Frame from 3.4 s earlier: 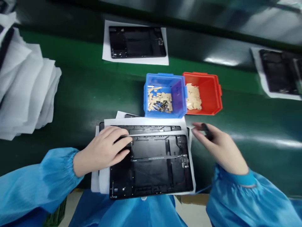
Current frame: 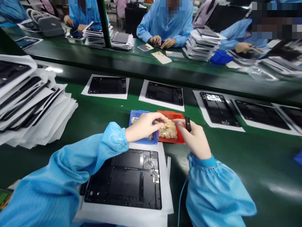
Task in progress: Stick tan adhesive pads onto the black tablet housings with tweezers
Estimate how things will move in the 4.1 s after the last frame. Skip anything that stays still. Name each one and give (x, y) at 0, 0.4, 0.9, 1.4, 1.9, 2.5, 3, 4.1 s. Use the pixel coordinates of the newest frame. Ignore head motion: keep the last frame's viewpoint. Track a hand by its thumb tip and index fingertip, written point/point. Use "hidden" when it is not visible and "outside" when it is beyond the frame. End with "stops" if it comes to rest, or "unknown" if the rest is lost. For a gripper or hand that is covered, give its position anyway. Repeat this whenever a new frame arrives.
black tweezers: (188, 124) (196, 134) (228, 149) (230, 196) outside outside (184, 183) (126, 146)
small flex strip with tan adhesive pad: (168, 122) (176, 132) (171, 118) (174, 172) (160, 163) (163, 180) (149, 169) (112, 148)
left hand: (162, 124)/(166, 123) (174, 130)/(176, 130) (170, 118)/(169, 121) (170, 168)/(166, 173) (150, 161)/(147, 173) (156, 181)/(151, 192) (108, 143)/(108, 142) (100, 150)/(101, 151)
right hand: (177, 123)/(173, 124) (176, 131)/(174, 132) (200, 141)/(211, 129) (198, 177)/(199, 152) (191, 197)/(194, 179) (203, 208)/(192, 190) (175, 173)/(169, 166) (115, 145)/(115, 148)

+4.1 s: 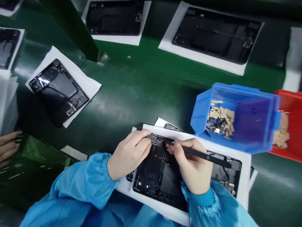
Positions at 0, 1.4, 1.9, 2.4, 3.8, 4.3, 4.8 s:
black tablet housing on white foam sheet: (185, 177) (185, 177) (185, 177) (185, 177) (185, 177) (185, 177) (185, 185)
black tweezers: (198, 154) (195, 155) (206, 158) (234, 182) (234, 207) (283, 171) (284, 180)
left hand: (149, 143)/(150, 143) (150, 145)/(159, 138) (151, 145)/(159, 139) (153, 143)/(168, 140) (151, 147)/(164, 144) (180, 145)/(177, 141) (182, 149)/(176, 148)
right hand: (173, 143)/(173, 146) (169, 143)/(170, 143) (176, 144)/(179, 148) (204, 158)/(196, 159) (229, 192)/(222, 177) (256, 164)/(252, 164) (266, 171)/(258, 170)

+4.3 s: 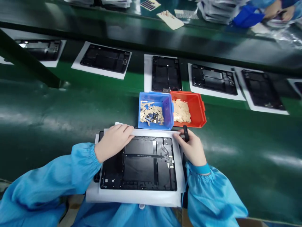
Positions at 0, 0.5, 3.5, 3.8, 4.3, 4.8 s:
black tablet housing on white foam sheet: (138, 163) (142, 165) (111, 66) stops
black tablet housing on white foam sheet: (166, 74) (166, 74) (165, 200) (138, 157) (135, 168) (142, 164)
black tweezers: (186, 133) (188, 138) (207, 192) (138, 134) (147, 143) (197, 154)
left hand: (131, 135)/(130, 133) (132, 137)/(131, 139) (101, 130)/(106, 126) (98, 134)/(105, 128) (117, 143)/(113, 138) (132, 134)/(134, 131)
right hand: (174, 133)/(177, 135) (179, 136)/(179, 137) (168, 162)/(160, 151) (138, 138)/(133, 133) (148, 143)/(153, 136) (186, 149)/(182, 146)

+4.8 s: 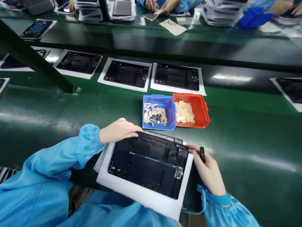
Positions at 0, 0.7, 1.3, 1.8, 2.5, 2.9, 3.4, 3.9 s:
black tweezers: (202, 154) (183, 173) (148, 115) (151, 117) (158, 125) (176, 149) (210, 132) (221, 108)
small flex strip with tan adhesive pad: hidden hidden hidden hidden hidden (167, 129) (180, 123) (187, 114)
left hand: (137, 134)/(139, 132) (114, 163)/(114, 146) (136, 114)/(141, 109) (144, 117)/(147, 111) (146, 123)/(149, 115) (163, 127)/(162, 130) (180, 127)/(182, 128) (186, 114)/(183, 119)
right hand: (191, 150)/(187, 147) (175, 168)/(176, 161) (148, 118)/(148, 117) (149, 121)/(154, 120) (160, 128)/(160, 126) (176, 132)/(167, 129) (185, 125)/(179, 122) (201, 107)/(198, 109)

